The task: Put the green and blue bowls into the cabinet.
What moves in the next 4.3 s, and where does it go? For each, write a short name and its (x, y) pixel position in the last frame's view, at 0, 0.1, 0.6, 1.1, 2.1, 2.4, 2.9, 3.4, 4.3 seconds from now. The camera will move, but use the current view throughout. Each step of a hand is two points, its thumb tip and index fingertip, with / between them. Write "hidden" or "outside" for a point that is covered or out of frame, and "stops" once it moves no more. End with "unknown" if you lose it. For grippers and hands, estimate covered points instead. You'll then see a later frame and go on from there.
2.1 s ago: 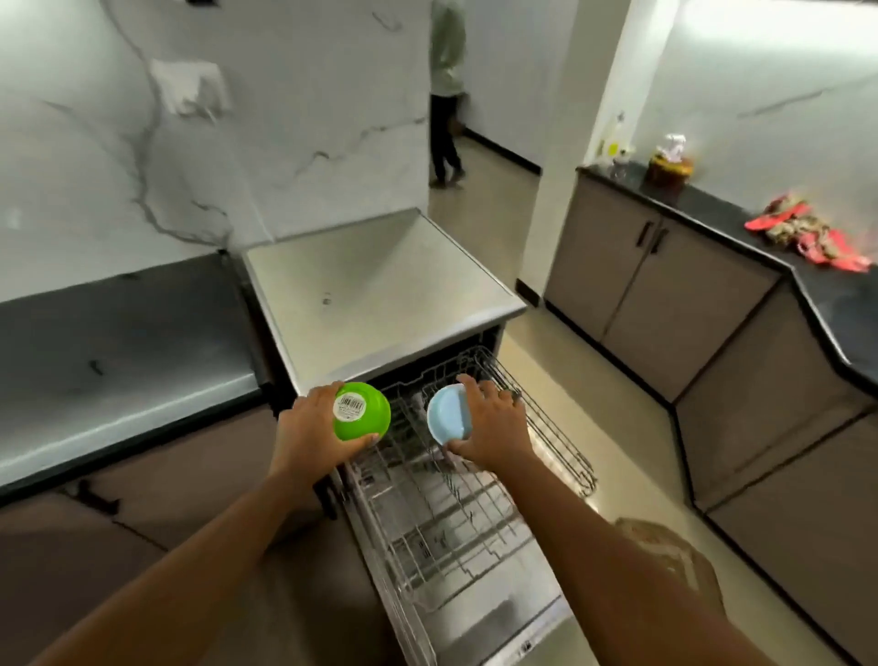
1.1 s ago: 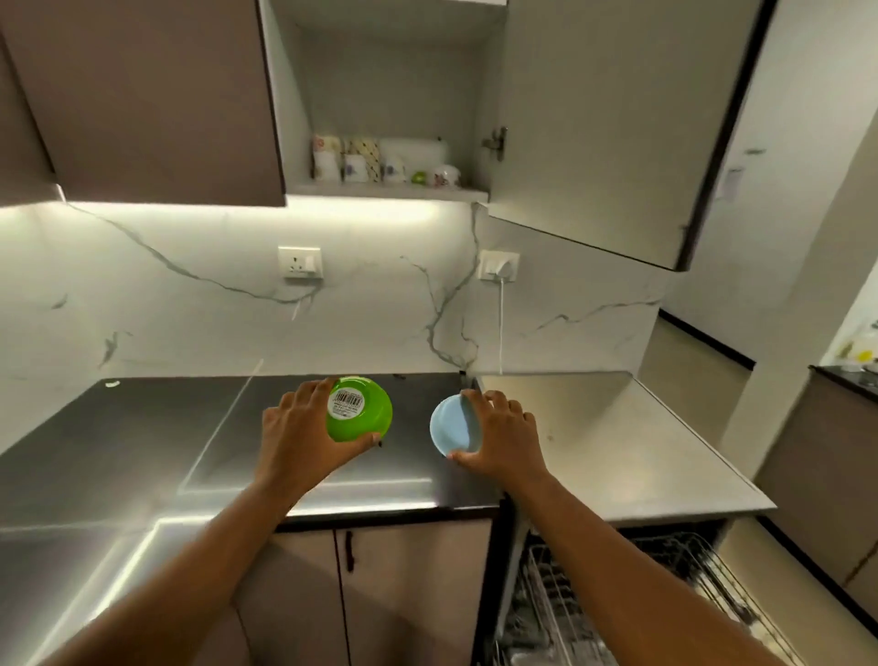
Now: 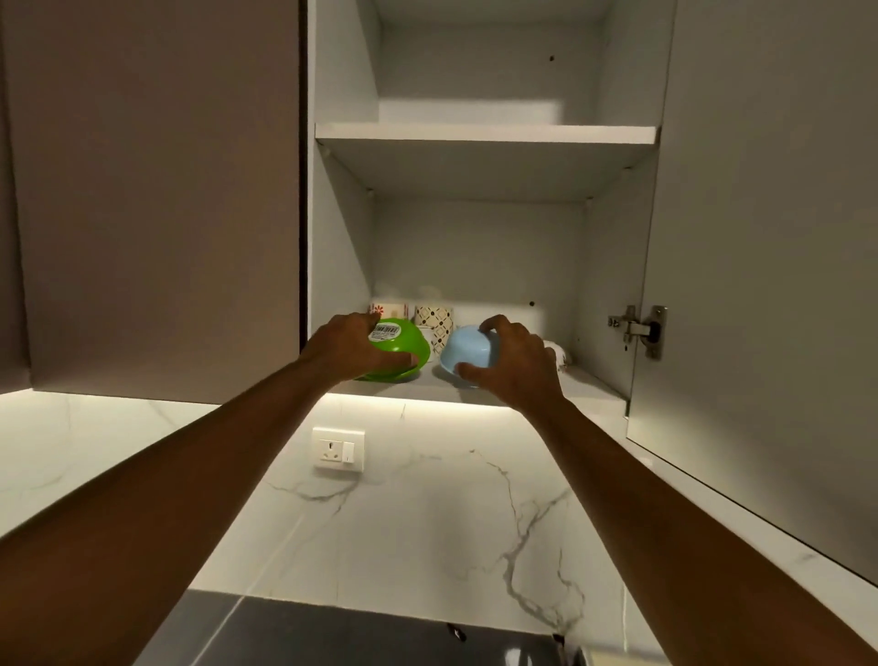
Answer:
green bowl: (397, 347) (398, 348) (397, 358) (398, 356) (372, 364) stops
wall cabinet door with paper drawing: (768, 261) (768, 261) (768, 261) (768, 261) (768, 261) (768, 261) (768, 261) (768, 261) (541, 109)
left hand: (416, 357)/(383, 324) (416, 356)/(383, 326) (420, 361)/(389, 342) (417, 357)/(381, 333) (325, 438)/(312, 377) (268, 569)/(265, 472) outside/(133, 489) unknown
right hand: (456, 370)/(486, 330) (453, 370)/(480, 334) (447, 369)/(472, 344) (450, 368)/(477, 334) (492, 421)/(522, 379) (522, 559)/(562, 490) outside unknown

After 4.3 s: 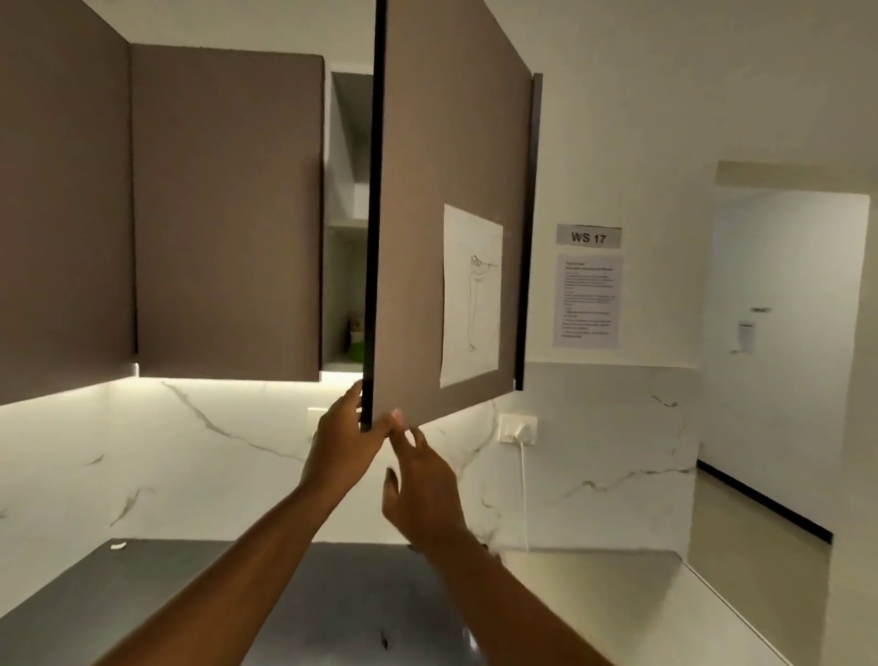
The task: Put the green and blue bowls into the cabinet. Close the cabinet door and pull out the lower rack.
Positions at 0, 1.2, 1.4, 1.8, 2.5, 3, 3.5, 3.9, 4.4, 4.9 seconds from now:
wall cabinet door with paper drawing: (453, 213) (423, 276) (427, 288) (424, 295) (403, 337) (403, 337) hidden hidden hidden hidden
left hand: (397, 407)/(380, 382) (314, 376)/(321, 390) (315, 374)/(323, 388) (317, 375)/(322, 382) (325, 499)/(321, 481) outside/(364, 659) outside outside outside outside
right hand: (379, 473)/(386, 416) (349, 423)/(350, 382) (348, 421)/(351, 380) (342, 428)/(351, 382) (350, 499)/(354, 479) outside outside outside outside outside

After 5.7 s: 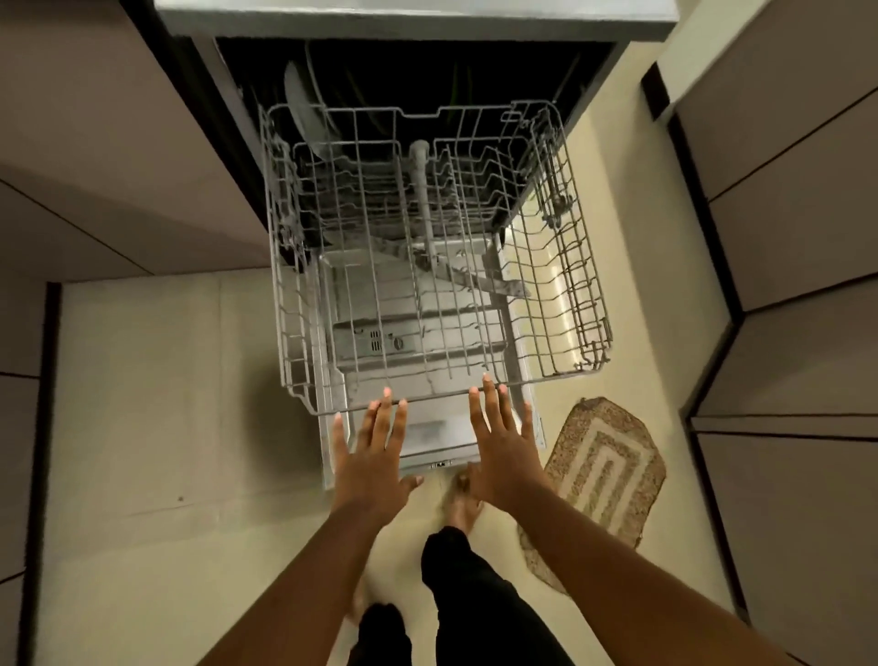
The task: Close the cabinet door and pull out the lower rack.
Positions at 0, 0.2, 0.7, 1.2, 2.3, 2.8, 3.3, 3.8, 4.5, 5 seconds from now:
upper dishwasher wire rack: (432, 254) (430, 255) (420, 195) (405, 109) (411, 119) stops
lower dishwasher wire rack: (405, 199) (405, 199) (405, 199) (405, 199) (405, 199) (408, 183) (411, 208) (420, 281) (419, 319) (421, 318)
left hand: (427, 473)/(398, 400) (423, 463)/(392, 399) (421, 362)/(385, 308) (409, 225)/(367, 154) (397, 252)/(382, 218) (411, 233)/(402, 187) (412, 260)/(413, 239) (416, 355)/(423, 352) (433, 447)/(429, 404) (425, 434)/(421, 403)
right hand: (466, 462)/(480, 389) (439, 458)/(469, 384) (441, 366)/(462, 300) (424, 228)/(441, 152) (457, 242)/(447, 217) (446, 234)/(436, 190) (444, 261)/(437, 241) (463, 347)/(456, 353) (458, 452)/(464, 400) (451, 445)/(457, 402)

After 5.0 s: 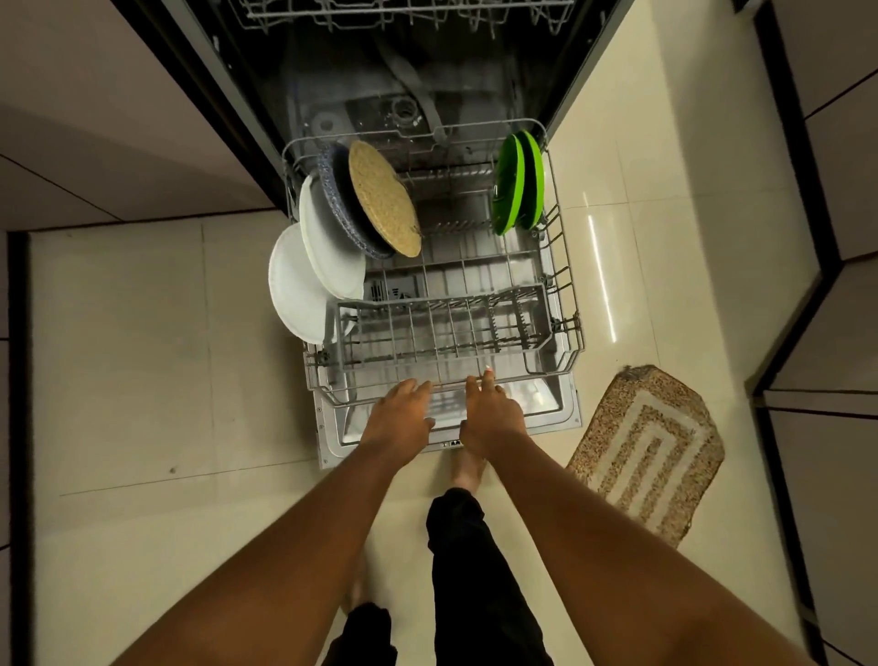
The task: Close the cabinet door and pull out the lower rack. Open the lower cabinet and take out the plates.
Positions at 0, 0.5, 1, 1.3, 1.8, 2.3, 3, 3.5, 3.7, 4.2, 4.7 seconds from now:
base cabinet door with black handle: (117, 117) (117, 117) (117, 117) (117, 117) (117, 117) (117, 117) (61, 80) outside outside (22, 89) (40, 69)
left hand: (431, 414)/(427, 374) (339, 411)/(329, 365) outside unknown
right hand: (465, 427)/(475, 373) (409, 393)/(405, 354) (86, 590)/(100, 499) outside outside outside outside outside outside outside (3, 251)/outside

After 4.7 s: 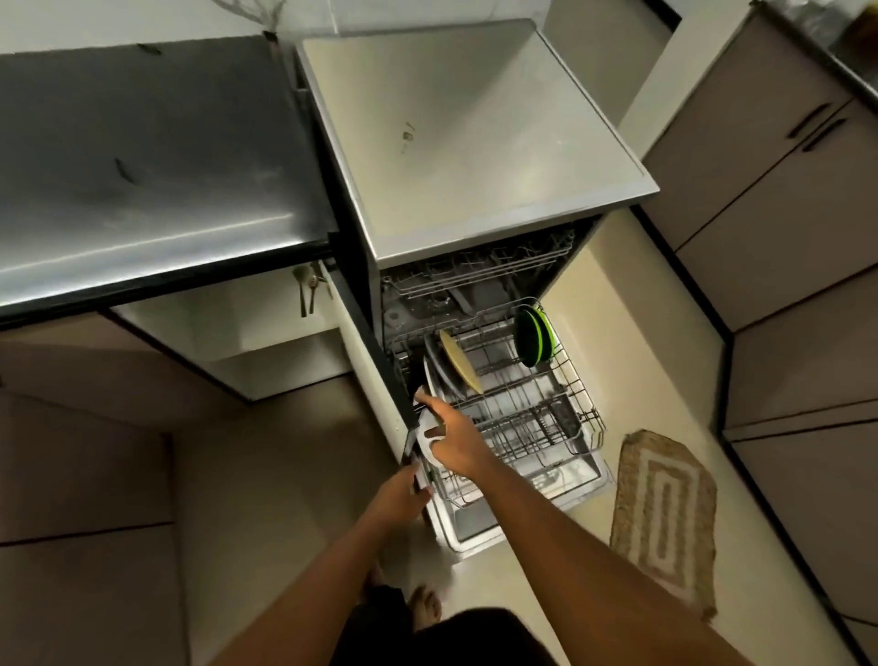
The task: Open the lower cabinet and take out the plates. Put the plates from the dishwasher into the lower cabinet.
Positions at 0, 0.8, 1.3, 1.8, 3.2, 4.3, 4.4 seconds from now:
white plate: (429, 437) (421, 432) (428, 448) (436, 472) (452, 512) (460, 474) (460, 473)
off-white rimmed plate: (432, 380) (432, 380) (432, 380) (432, 380) (443, 401) (465, 454) (464, 454)
left hand: (431, 488)/(419, 460) (443, 431)/(410, 428) (432, 445)/(427, 448) (437, 471)/(434, 467) (421, 507)/(426, 499) (451, 460)/(450, 463) (449, 458)/(448, 459)
right hand: (438, 446)/(417, 396) (512, 435)/(500, 424) (493, 442)/(483, 439) (487, 450)/(478, 448) (460, 420)/(461, 423) (467, 501)/(456, 481) (466, 468)/(462, 454)

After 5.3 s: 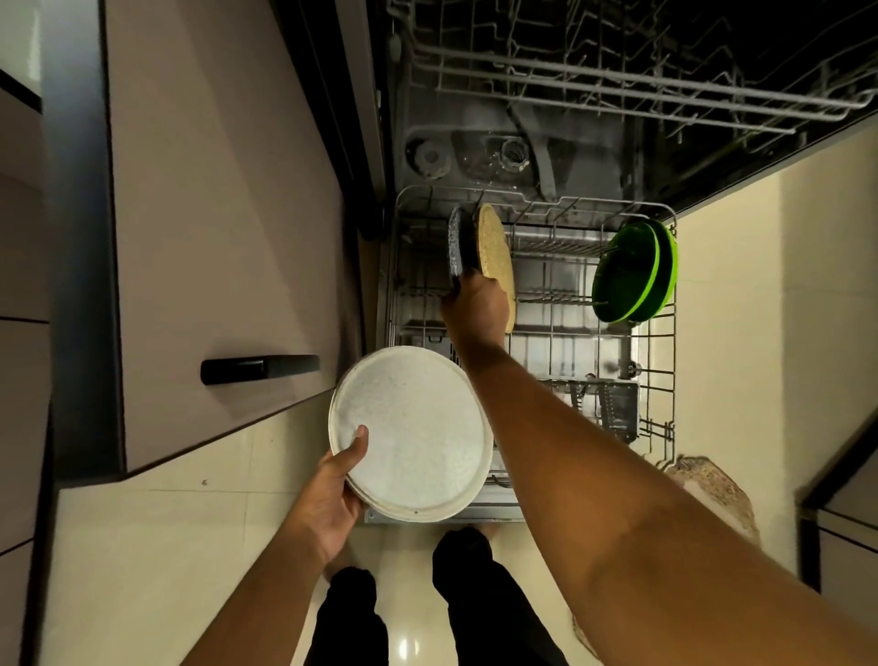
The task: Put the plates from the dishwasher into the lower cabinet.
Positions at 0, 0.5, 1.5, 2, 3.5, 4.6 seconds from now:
white plate: (410, 439) (420, 435) (443, 432) (438, 431) (481, 531) outside
off-white rimmed plate: (412, 431) (421, 428) (444, 424) (438, 424) (480, 510) outside
grey speckled plate: (461, 250) (459, 365) (425, 407) (419, 406) (467, 512) outside
tan speckled plate: (497, 261) (497, 261) (497, 261) (494, 254) (496, 516) outside
left hand: (368, 432)/(375, 426) (379, 424)/(390, 426) (405, 426)/(422, 437) (401, 429)/(403, 426) (390, 570)/(418, 559) outside
right hand: (462, 289)/(461, 283) (509, 397)/(510, 380) (399, 474)/(400, 434) (475, 295)/(497, 283) (534, 592)/(537, 564) outside/(305, 609)

